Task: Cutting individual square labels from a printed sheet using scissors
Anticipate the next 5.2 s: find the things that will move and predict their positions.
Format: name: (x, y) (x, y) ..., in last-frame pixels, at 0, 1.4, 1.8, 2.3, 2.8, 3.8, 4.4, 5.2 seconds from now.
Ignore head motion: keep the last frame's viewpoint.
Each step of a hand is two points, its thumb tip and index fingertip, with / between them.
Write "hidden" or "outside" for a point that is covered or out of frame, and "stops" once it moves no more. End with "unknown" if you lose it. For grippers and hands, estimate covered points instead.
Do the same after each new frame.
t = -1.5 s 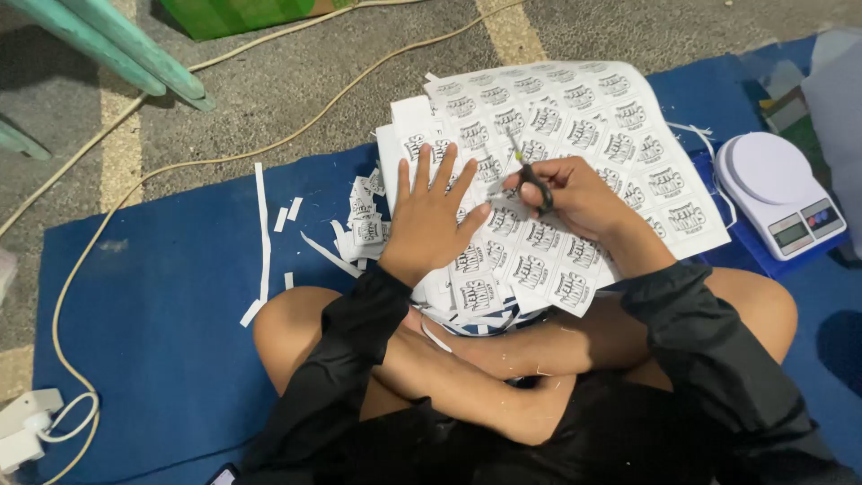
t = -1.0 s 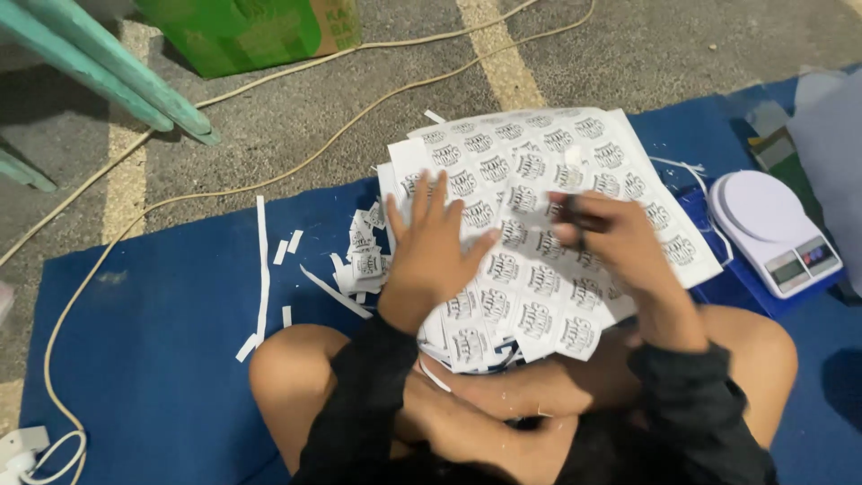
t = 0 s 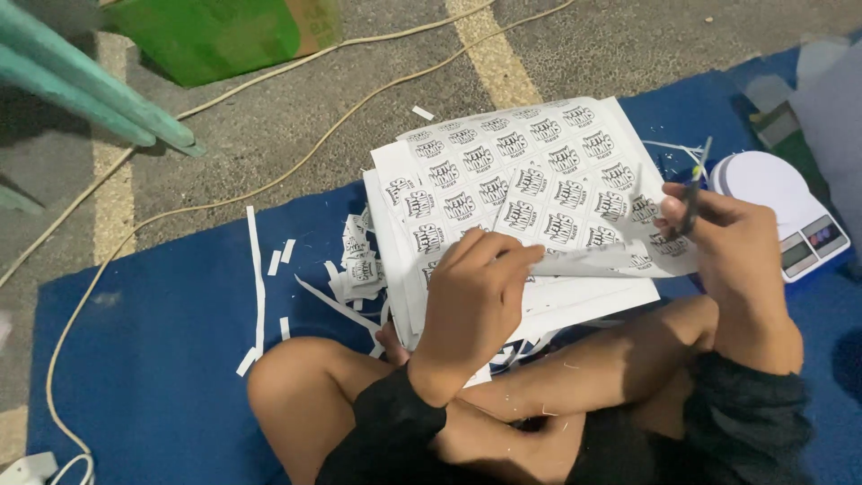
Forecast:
black-handled scissors: (694, 189) (672, 227) (810, 188) (655, 226) (652, 247) stops
small partial label sheet: (590, 226) (582, 204) (682, 193) (568, 195) (576, 210) (582, 207) stops
large full label sheet: (525, 182) (511, 192) (525, 192) (534, 239) stops
strip of printed labels: (431, 263) (431, 263) (431, 263) (431, 263) (431, 263) (431, 263) (423, 272) (429, 291)
left hand: (521, 260)/(541, 252) (515, 246)/(495, 202) (560, 306)/(536, 285) (505, 312)/(500, 281) (446, 368)/(456, 263) (450, 342)/(452, 297) (453, 318)/(452, 287) (428, 317)/(478, 286)
right hand: (665, 205)/(667, 197) (673, 233)/(642, 228) (820, 218)/(768, 192) (645, 244)/(629, 230) (638, 260)/(625, 252) (651, 252)/(636, 250) stops

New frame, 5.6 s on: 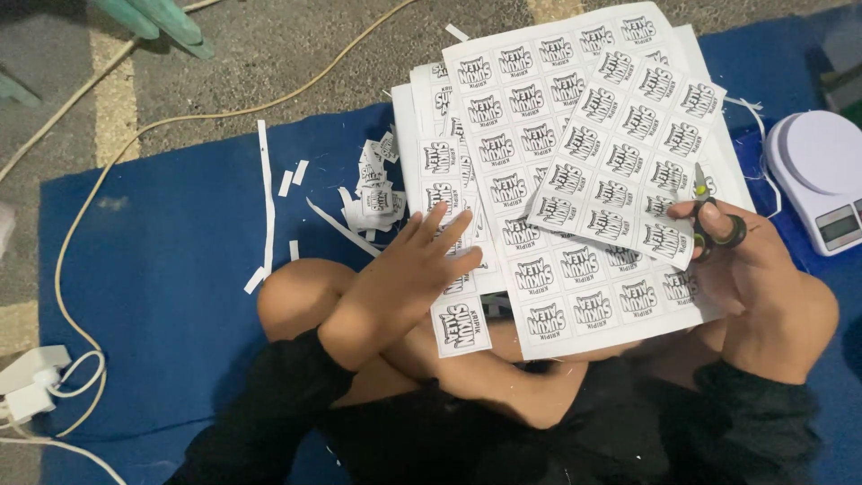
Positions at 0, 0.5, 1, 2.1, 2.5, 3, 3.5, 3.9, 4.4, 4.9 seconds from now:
black-handled scissors: (704, 207) (705, 207) (710, 206) (702, 167) (744, 158) (728, 207) (796, 398) (793, 402) (676, 354) (588, 316)
small partial label sheet: (626, 158) (626, 158) (628, 157) (601, 178) (619, 179) (585, 150) (583, 152) (588, 155) (598, 158) (578, 159)
strip of printed labels: (450, 245) (409, 229) (461, 78) (454, 179) stops
left hand: (444, 274)/(476, 259) (393, 233)/(424, 175) (436, 152)/(500, 66) (490, 339)/(513, 176) (562, 176)/(541, 179) (551, 216)/(568, 178) (560, 229)/(566, 183) (556, 217)/(572, 186) (567, 219)/(567, 188) (567, 241)/(563, 166)
right hand: (700, 214)/(680, 211) (696, 206)/(677, 211) (715, 208)/(681, 209) (712, 196)/(675, 185) (770, 177)/(707, 178) (694, 240)/(692, 225) (765, 379)/(799, 414) (786, 411)/(810, 398) (675, 400)/(658, 346) (592, 351)/(560, 318)

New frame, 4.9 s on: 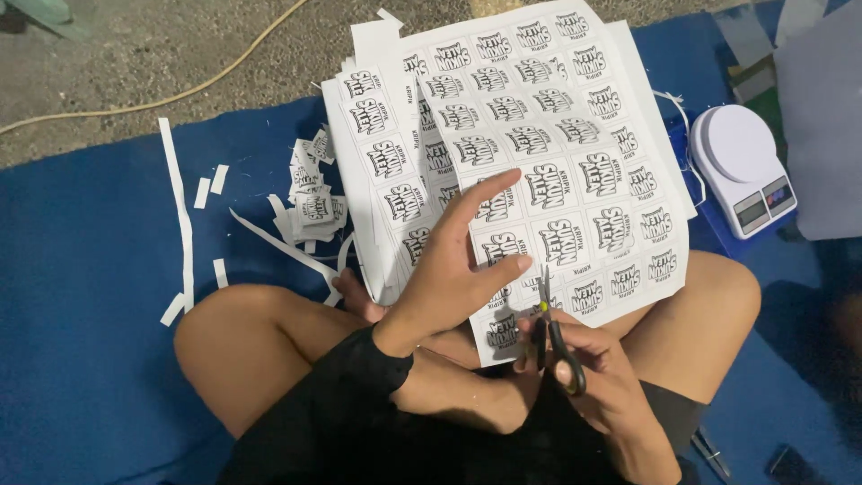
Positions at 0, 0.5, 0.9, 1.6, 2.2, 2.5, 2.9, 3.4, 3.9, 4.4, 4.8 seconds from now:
black-handled scissors: (548, 327) (550, 325) (548, 325) (548, 324) (546, 320) (546, 321) (545, 313) (543, 318) (543, 315) (545, 313) (544, 305)
right hand: (556, 367)/(519, 329) (559, 364)/(525, 322) (557, 364)/(523, 325) (558, 366)/(521, 326) (550, 359)/(521, 324) (550, 357)/(520, 321) (553, 353)/(522, 322) (551, 355)/(520, 325) (550, 354)/(519, 321) (551, 351)/(523, 317) (551, 342)/(522, 311)

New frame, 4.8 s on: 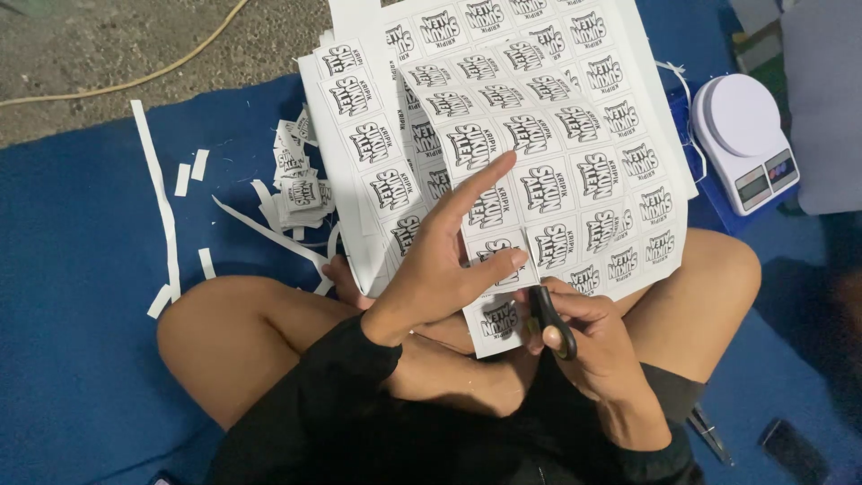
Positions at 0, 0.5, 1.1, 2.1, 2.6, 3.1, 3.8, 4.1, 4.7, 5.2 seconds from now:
black-handled scissors: (539, 292) (539, 277) (543, 276) (539, 269) (536, 258) (533, 242) (548, 311) (607, 285) (535, 277) (537, 268)
small partial label sheet: (532, 162) (535, 163) (537, 166) (539, 178) (541, 179) (546, 178) (533, 183) (534, 190) (533, 190) (541, 185)
left hand: (524, 251)/(508, 156) (524, 256)/(513, 159) (515, 237)/(517, 167) (517, 244)/(511, 160) (525, 250)/(516, 161) (527, 257)/(521, 161) (501, 214)/(501, 165) (514, 231)/(502, 155) (501, 216)/(490, 155) (513, 224)/(495, 153)
right hand: (546, 331)/(516, 297) (538, 312)/(519, 305) (547, 313)/(523, 309) (540, 307)/(516, 289) (537, 291)/(519, 287) (536, 279)/(520, 276) (541, 332)/(527, 304) (613, 329)/(586, 308) (549, 319)/(523, 287) (540, 315)/(519, 275)

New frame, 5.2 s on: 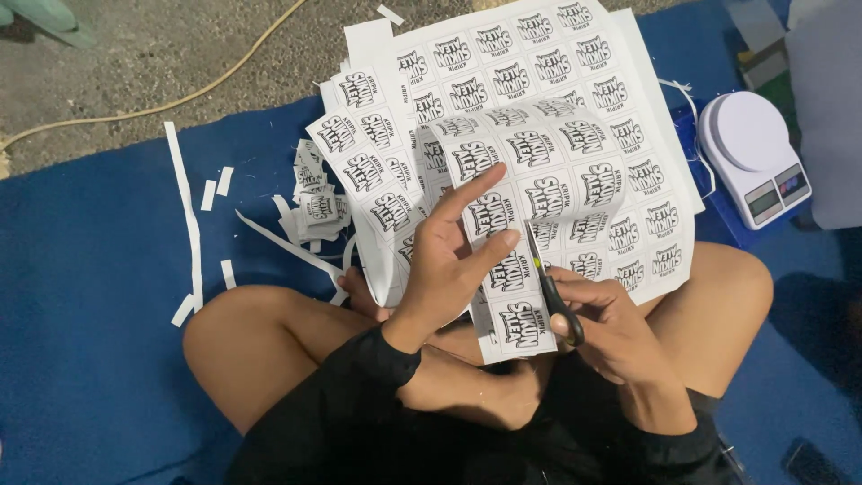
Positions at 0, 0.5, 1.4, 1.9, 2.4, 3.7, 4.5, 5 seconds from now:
black-handled scissors: (544, 280) (541, 272) (539, 265) (537, 250) (538, 280) (537, 265) (532, 250) (532, 264)
left hand: (519, 237)/(502, 170) (520, 240)/(501, 168) (523, 246)/(504, 167) (525, 250)/(502, 167) (513, 236)/(497, 162) (518, 242)/(496, 160) (507, 235)/(486, 153) (510, 233)/(485, 154)
right hand: (547, 326)/(526, 287) (539, 315)/(520, 281) (533, 306)/(521, 268) (527, 288)/(517, 256) (532, 327)/(518, 289) (534, 307)/(519, 275) (527, 295)/(514, 261) (531, 307)/(515, 273)

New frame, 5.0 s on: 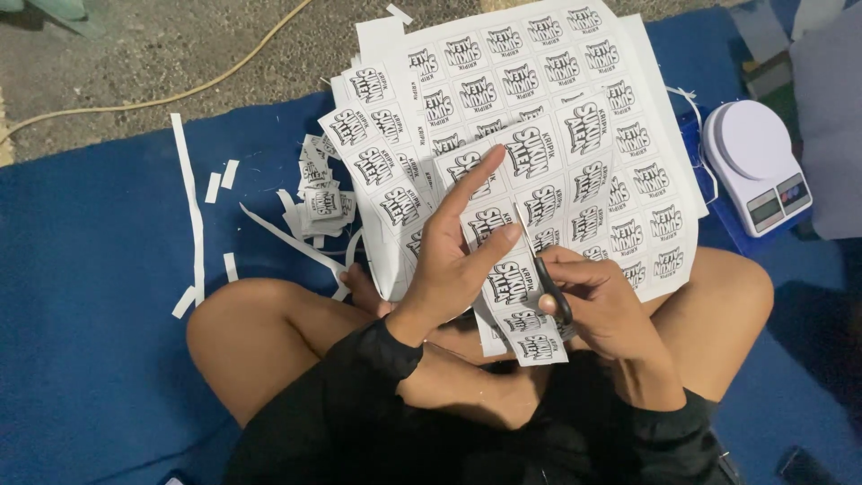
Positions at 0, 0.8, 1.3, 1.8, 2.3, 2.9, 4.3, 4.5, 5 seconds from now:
black-handled scissors: (537, 263) (535, 248) (535, 237) (539, 228) (533, 215) (537, 169) (553, 169) (564, 163) (697, 221)
small partial label sheet: (543, 212) (545, 212) (550, 218) (550, 219) (553, 215) (549, 242) stops
strip of printed labels: hidden hidden hidden hidden (503, 251) (502, 246) (441, 188) (440, 182) (443, 177)
left hand: (518, 230)/(496, 151) (522, 231)/(501, 152) (529, 239)/(511, 157) (518, 223)/(502, 146) (525, 230)/(500, 145) (500, 209)/(464, 137) (457, 131)/(450, 68) (439, 118)/(441, 69) (507, 242)/(498, 178)
right hand: (536, 305)/(521, 271) (531, 293)/(518, 258) (531, 281)/(522, 247) (537, 266)/(526, 234) (529, 253)/(520, 221) (536, 198)/(521, 187) (545, 184)/(521, 180) (558, 174)/(534, 171) (670, 249)/(654, 232)

